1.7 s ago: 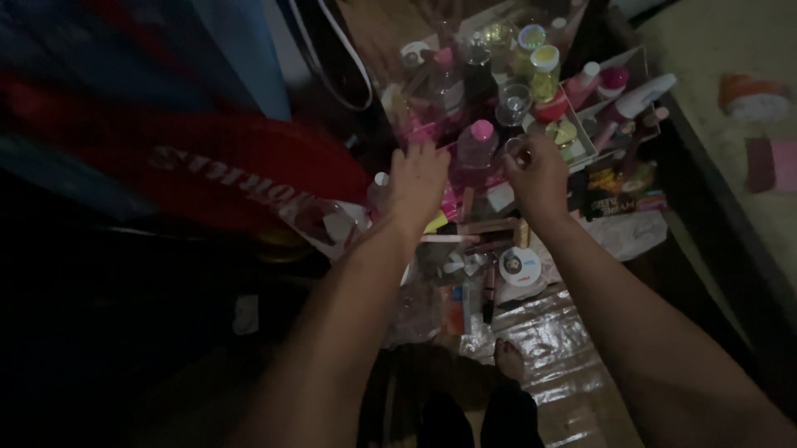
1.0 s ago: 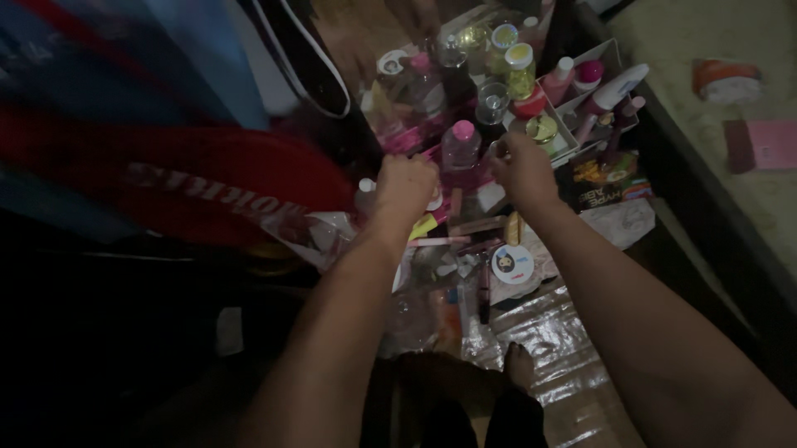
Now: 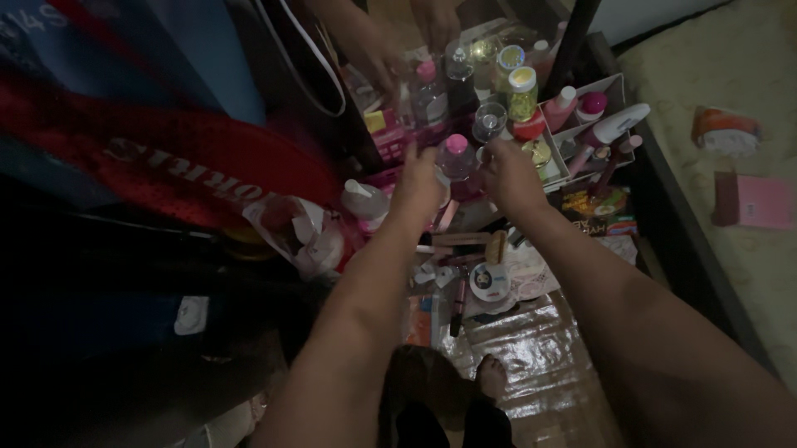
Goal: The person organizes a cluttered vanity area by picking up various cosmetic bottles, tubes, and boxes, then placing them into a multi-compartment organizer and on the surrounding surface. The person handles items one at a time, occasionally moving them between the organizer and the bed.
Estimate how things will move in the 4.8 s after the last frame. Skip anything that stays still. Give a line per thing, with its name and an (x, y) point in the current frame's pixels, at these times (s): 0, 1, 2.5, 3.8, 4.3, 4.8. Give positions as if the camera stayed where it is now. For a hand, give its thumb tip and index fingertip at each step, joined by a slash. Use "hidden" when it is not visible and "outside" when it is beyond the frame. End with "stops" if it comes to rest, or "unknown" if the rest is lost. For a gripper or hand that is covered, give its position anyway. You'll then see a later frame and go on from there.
slim pink bottle with white cap: (482, 158) (464, 165) stops
flat white and gold tube: (441, 182) (427, 157) (408, 166) stops
left hand: (436, 182)/(436, 150) (443, 155)/(417, 129) (371, 207)/(365, 184) (365, 188)/(370, 181) (393, 212)/(393, 212) (390, 300)/(387, 289)
right hand: (480, 173)/(488, 159) (511, 206)/(511, 191) (434, 228)/(429, 219) (473, 222)/(474, 215) (469, 228)/(472, 221) (489, 241)/(491, 231)

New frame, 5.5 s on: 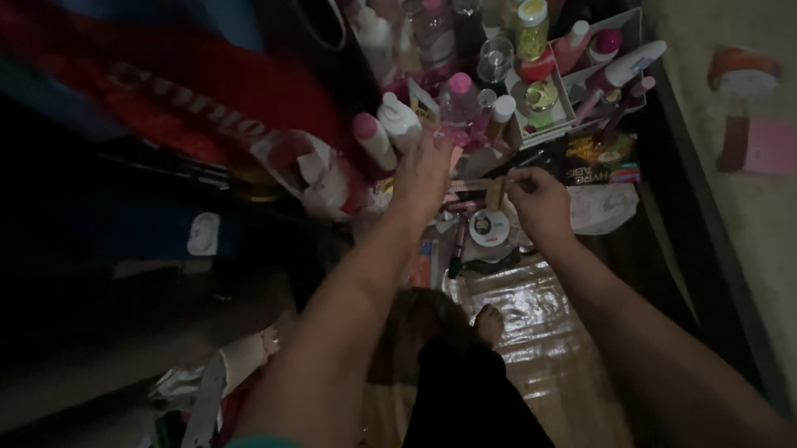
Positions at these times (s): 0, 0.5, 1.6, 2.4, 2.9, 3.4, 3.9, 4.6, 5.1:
yellow tube with pink cap: (394, 183) (394, 183) (406, 176) (455, 159) (551, 170) (718, 438) outside outside hidden
left hand: (442, 166)/(446, 145) (453, 153)/(457, 132) (393, 191)/(403, 177) (445, 187)/(461, 166) (514, 178)/(516, 160) (616, 286)/(619, 251) (575, 293)/(579, 254) (711, 331)/(702, 320) (741, 288)/(773, 224)
right hand: (508, 184)/(513, 177) (516, 178)/(520, 170) (449, 180)/(442, 171) (476, 165)/(468, 171) (563, 190)/(555, 158) (626, 327)/(633, 281) (732, 371)/(737, 327) outside outside

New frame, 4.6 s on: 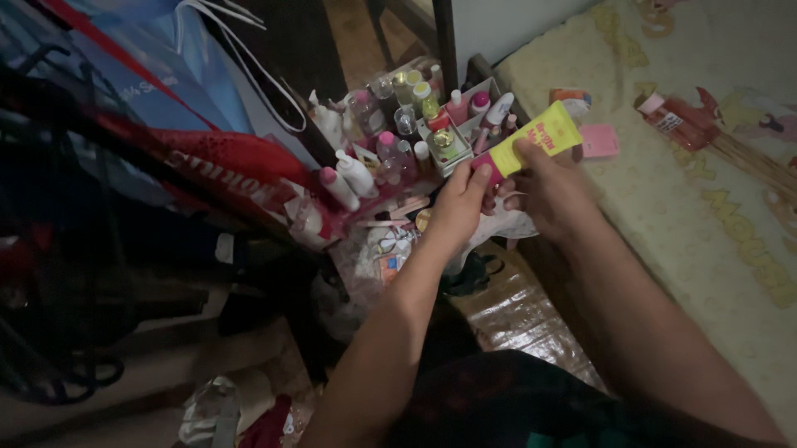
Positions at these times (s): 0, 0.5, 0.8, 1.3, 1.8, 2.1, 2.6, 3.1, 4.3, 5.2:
yellow tube with pink cap: (528, 144) (512, 115) (511, 110) (493, 107) (492, 98) (482, 95) (471, 105) (472, 119) (526, 113) (495, 132)
left hand: (485, 167)/(493, 172) (474, 137)/(473, 110) (457, 115)/(467, 118) (431, 102)/(453, 113) (428, 98)/(458, 116) (415, 96)/(450, 113) (414, 98)/(437, 126) (430, 85)/(458, 111) (457, 118)/(465, 120) (473, 157)/(468, 156)
right hand: (522, 147)/(515, 152) (531, 104)/(500, 116) (507, 94)/(486, 96) (497, 81)/(474, 95) (500, 72)/(477, 88) (483, 71)/(470, 81) (444, 93)/(451, 101) (465, 102)/(453, 111) (531, 97)/(513, 111) (492, 130)/(483, 137)

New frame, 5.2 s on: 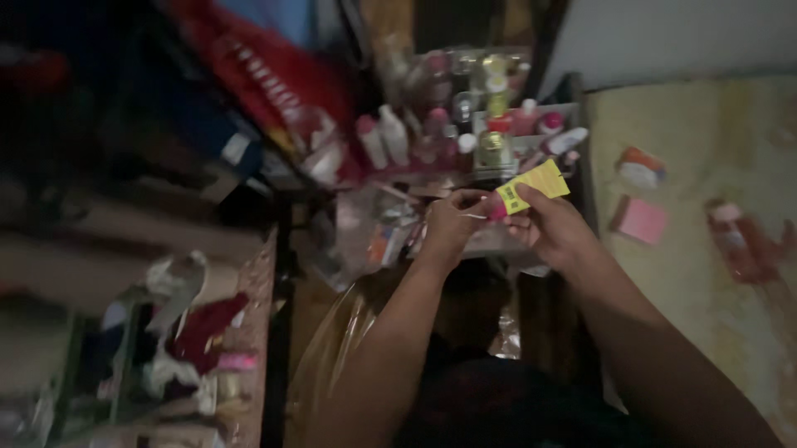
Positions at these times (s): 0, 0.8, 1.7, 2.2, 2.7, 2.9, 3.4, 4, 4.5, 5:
yellow tube with pink cap: (527, 190) (378, 293) (477, 278) (441, 175) (364, 158) (366, 160) hidden hidden hidden hidden
left hand: (491, 202)/(490, 197) (267, 346)/(312, 318) (326, 309)/(348, 294) (356, 234)/(370, 219) (308, 278)/(314, 260) (301, 297)/(307, 278) (291, 359)/(292, 339) outside outside outside
right hand: (524, 187)/(514, 188) (351, 323)/(345, 315) (454, 283)/(461, 268) (431, 169)/(446, 162) (380, 179)/(385, 160) (374, 159)/(374, 150) (363, 206)/(369, 188) outside outside outside

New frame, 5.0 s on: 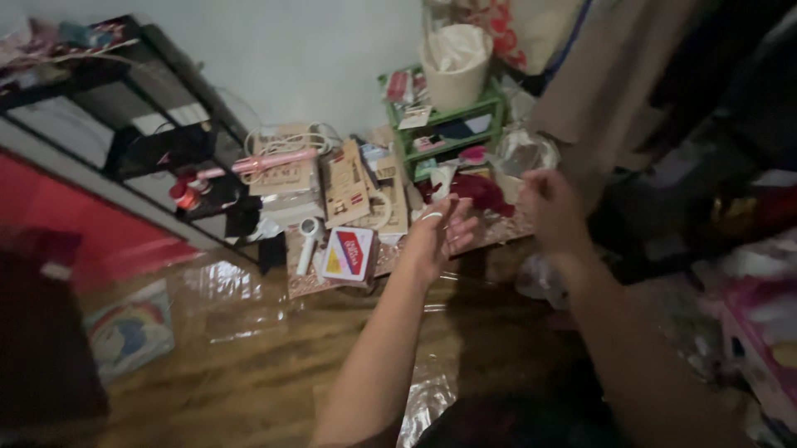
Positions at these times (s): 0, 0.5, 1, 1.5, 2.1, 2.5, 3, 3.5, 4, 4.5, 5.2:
left hand: (444, 202)/(455, 197) (387, 193)/(400, 187) (377, 199)/(391, 191) (400, 202)/(412, 194) (558, 212)/(563, 207) (795, 303)/outside outside outside outside outside outside
right hand: (525, 185)/(523, 180) (485, 152)/(482, 143) (460, 165)/(455, 155) (485, 172)/(480, 168) (685, 203)/(680, 196) outside outside outside outside outside outside

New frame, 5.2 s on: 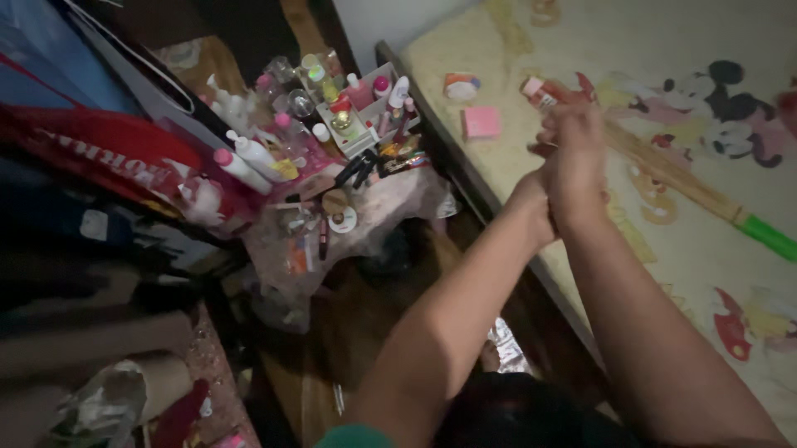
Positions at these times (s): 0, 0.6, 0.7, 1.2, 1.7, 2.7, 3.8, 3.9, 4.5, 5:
left hand: (565, 158)/(577, 164) (472, 128)/(452, 123) (457, 126)/(438, 135) (391, 106)/(404, 107) (435, 162)/(445, 137) (443, 174)/(448, 152) (405, 161)/(447, 157) (410, 154)/(442, 167) (406, 156)/(410, 166) (389, 142)/(386, 136)
right hand: (563, 120)/(555, 100) (462, 74)/(392, 85) (437, 89)/(374, 111) (385, 133)/(395, 104) (456, 112)/(451, 132) (464, 140)/(464, 138) (467, 142)/(459, 133) (455, 133)/(449, 128) (374, 139)/(379, 132) (394, 137)/(419, 126)

